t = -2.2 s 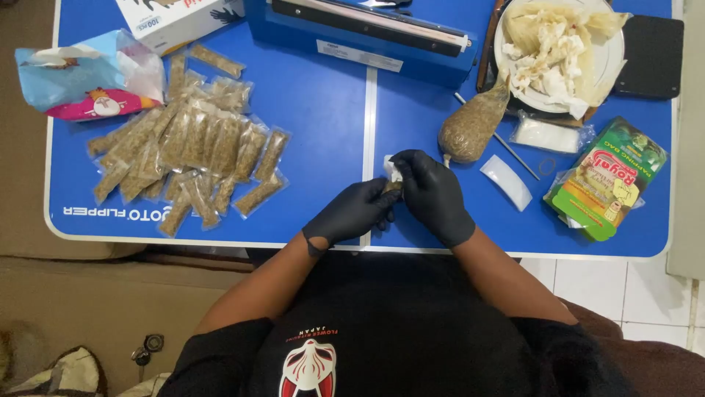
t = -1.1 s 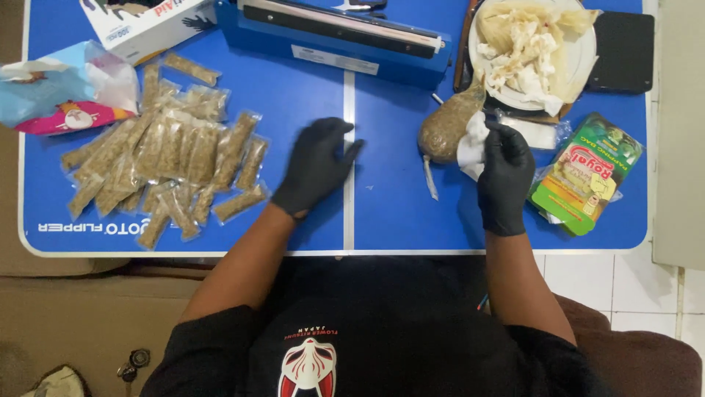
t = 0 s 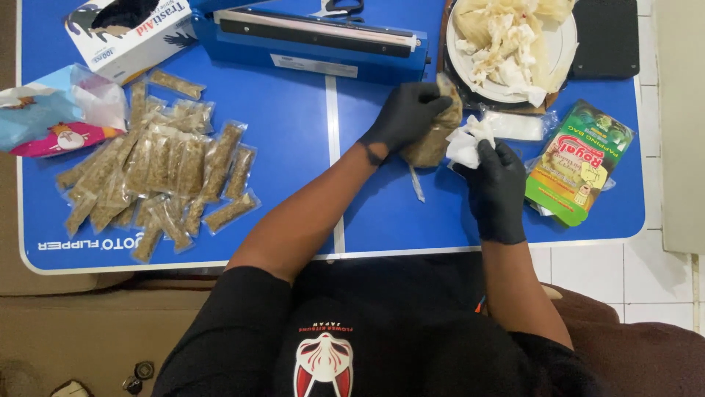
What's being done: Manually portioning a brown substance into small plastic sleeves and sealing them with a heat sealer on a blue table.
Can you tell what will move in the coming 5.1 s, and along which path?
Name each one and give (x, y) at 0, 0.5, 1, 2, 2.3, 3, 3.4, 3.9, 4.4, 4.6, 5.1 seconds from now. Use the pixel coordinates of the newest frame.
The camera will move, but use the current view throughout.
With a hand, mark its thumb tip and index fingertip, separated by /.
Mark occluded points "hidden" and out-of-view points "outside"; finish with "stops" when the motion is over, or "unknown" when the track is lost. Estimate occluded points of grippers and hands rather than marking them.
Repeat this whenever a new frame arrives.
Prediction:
crumpled white tissue: (468, 142) (418, 130) (355, 169) (376, 169) (377, 169) (390, 152) (438, 111) (397, 154) (389, 150) (385, 155) (401, 155)
piping bag of brown paste: (434, 132) (363, 180) (340, 190) (350, 193) (357, 193) (356, 188) (353, 181) stops
left hand: (448, 100)/(445, 102) (379, 160)/(370, 164) (346, 157)/(347, 171) (365, 183)/(364, 167) (373, 179)/(378, 167) (377, 175)/(376, 181) (363, 164)/(362, 180) stops
right hand: (484, 137)/(480, 134) (427, 145)/(433, 128) (368, 181)/(363, 170) (382, 169)/(405, 130) (378, 169)/(403, 130) (377, 153)/(397, 116) (422, 121)/(427, 115) (402, 137)/(403, 127) (387, 155)/(397, 127) (392, 153)/(392, 141) (387, 153)/(396, 137)

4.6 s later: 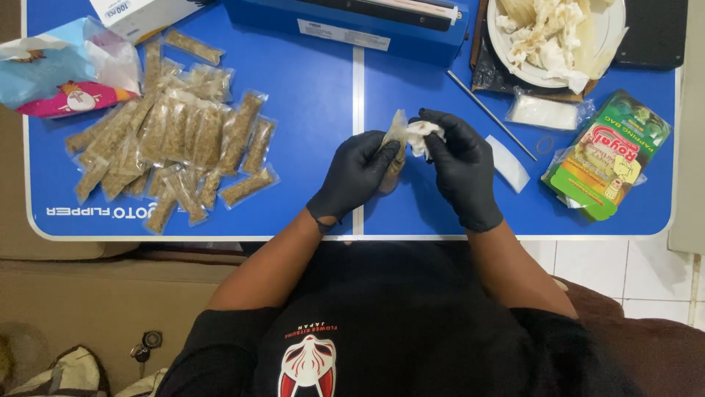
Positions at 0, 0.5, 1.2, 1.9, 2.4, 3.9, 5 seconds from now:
crumpled white tissue: (420, 136) (437, 137) (413, 115) (421, 131) (439, 109) (573, 33) hidden
piping bag of brown paste: (392, 160) (393, 160) (398, 159) (400, 158) (404, 152) (397, 153) (490, 97)
stack of empty plastic sleeves: (508, 164) (508, 164) (508, 164) (508, 164) (508, 164) (508, 164) (508, 145)
left hand: (401, 139)/(396, 161) (399, 141)/(397, 160) (403, 142)/(403, 163) (408, 145)/(402, 168) (409, 141)/(401, 168) (396, 142)/(406, 138) (525, 52)/(524, 47)
right hand: (427, 134)/(429, 121) (422, 134)/(433, 117) (421, 127)/(413, 99) (414, 123)/(412, 113) (433, 103)/(438, 82) (586, 32)/(585, 23) (481, 163)/(493, 147)

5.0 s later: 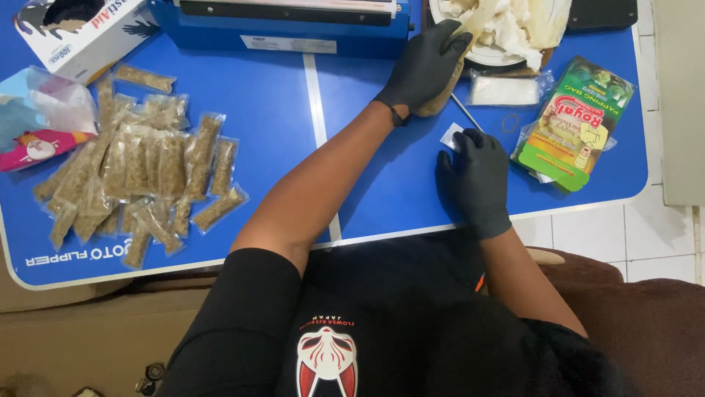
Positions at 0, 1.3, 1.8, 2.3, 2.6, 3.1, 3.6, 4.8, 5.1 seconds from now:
piping bag of brown paste: (444, 86) (416, 84) stops
stack of empty plastic sleeves: (453, 137) (338, 166) (324, 158) (330, 158) (330, 172) (390, 176) (334, 200) stops
single clear plastic sleeve: hidden hidden hidden hidden (373, 152) (439, 131) (365, 152) (375, 131) (371, 130)
left hand: (468, 38)/(469, 32) (365, 175)/(355, 140) (357, 170)/(350, 137) (360, 172)/(358, 141) (357, 167)/(359, 141) (404, 182)/(409, 159) (354, 142)/(353, 140) (367, 181)/(369, 154) (370, 184)/(372, 157)
right hand: (446, 153)/(455, 136) (381, 149)/(381, 149) (364, 153)/(364, 151) (372, 151)/(369, 152) (386, 149)/(383, 156) (453, 116)/(453, 113) (381, 156)/(382, 150) (371, 158)/(374, 154) (377, 161)/(376, 159)

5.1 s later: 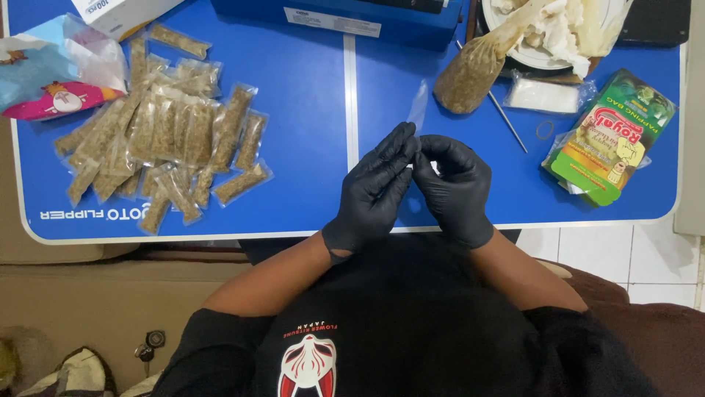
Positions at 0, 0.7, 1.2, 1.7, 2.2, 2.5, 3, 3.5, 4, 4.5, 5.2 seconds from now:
single clear plastic sleeve: (418, 114) (399, 134) (409, 133) (416, 143) (415, 149) (413, 150) (410, 154) (415, 146) (410, 142) (398, 177) (395, 184)
left hand: (409, 169)/(418, 141) (403, 152)/(401, 133) (404, 166)/(410, 158) (403, 160)/(408, 153) (396, 159)/(402, 154) (394, 161)/(402, 156) (389, 163)/(400, 162) (388, 161)/(394, 167) (393, 168)/(398, 163) (398, 175)/(394, 166) (397, 182)/(392, 177)
right hand: (417, 147)/(417, 145) (407, 157)/(409, 154) (411, 152)/(412, 156) (412, 147)/(412, 153) (405, 149)/(408, 154) (405, 156)/(406, 159) (400, 161)/(404, 162) (402, 159)/(403, 159) (402, 160)/(401, 158) (405, 172)/(406, 170) (393, 192)/(393, 187)

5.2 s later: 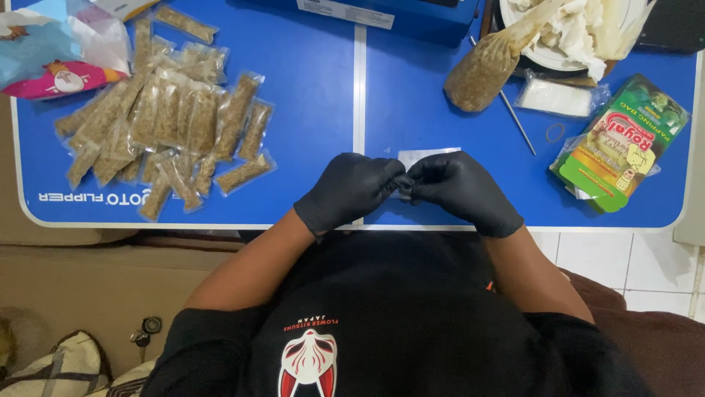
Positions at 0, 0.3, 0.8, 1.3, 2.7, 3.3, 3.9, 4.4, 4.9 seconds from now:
single clear plastic sleeve: (402, 182) (408, 179) (408, 177) (408, 174) (383, 158) (381, 154) (384, 156) (389, 158) (393, 161)
thin metal rod: (510, 112) (510, 112) (510, 112) (510, 112) (493, 118) (512, 138) (588, 91) (530, 134) (484, 143)
left hand: (403, 180)/(398, 175) (409, 195)/(414, 158) (413, 186)/(421, 166) (407, 180)/(410, 172) (384, 152)/(385, 152) (376, 154)/(376, 147) (383, 156)/(383, 148) (386, 158)/(392, 155) (391, 153)/(395, 155)
right hand: (400, 190)/(399, 185) (410, 180)/(408, 185) (414, 176)/(406, 183) (416, 172)/(411, 190) (504, 132)/(508, 141) (513, 164)/(505, 155) (536, 142)/(542, 131) (445, 144)/(449, 143) (412, 157)/(411, 157)

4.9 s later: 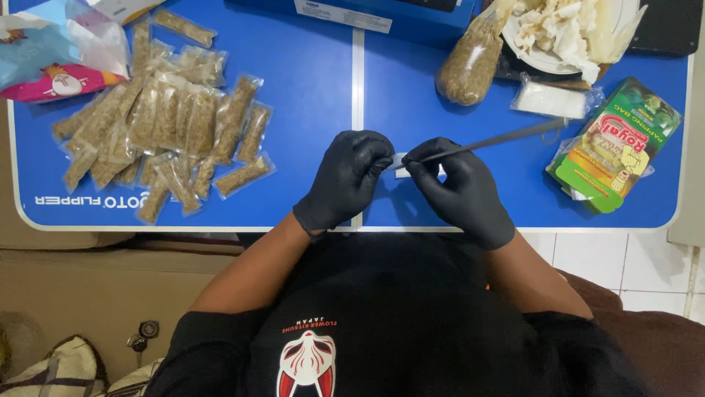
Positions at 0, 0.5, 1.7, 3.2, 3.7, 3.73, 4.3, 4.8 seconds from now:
single clear plastic sleeve: (392, 162) (393, 161) (393, 164) (387, 155) (384, 150) (385, 150) (384, 156) (376, 151)
thin metal rod: (483, 143) (448, 157) (455, 161) (516, 145) (488, 135) stops
left hand: (390, 154)/(394, 156) (393, 154)/(397, 155) (395, 162)/(395, 163) (385, 156)/(388, 149) (376, 154)/(377, 145) (376, 154)/(376, 145) (378, 160)/(376, 151) (367, 154)/(366, 148)
right hand: (410, 158)/(410, 158) (401, 159)/(404, 158) (403, 158)/(416, 154) (535, 124)/(530, 109) (492, 153)/(498, 141) (492, 152)/(498, 142) (504, 21)/(512, 26) (503, 13)/(507, 24)

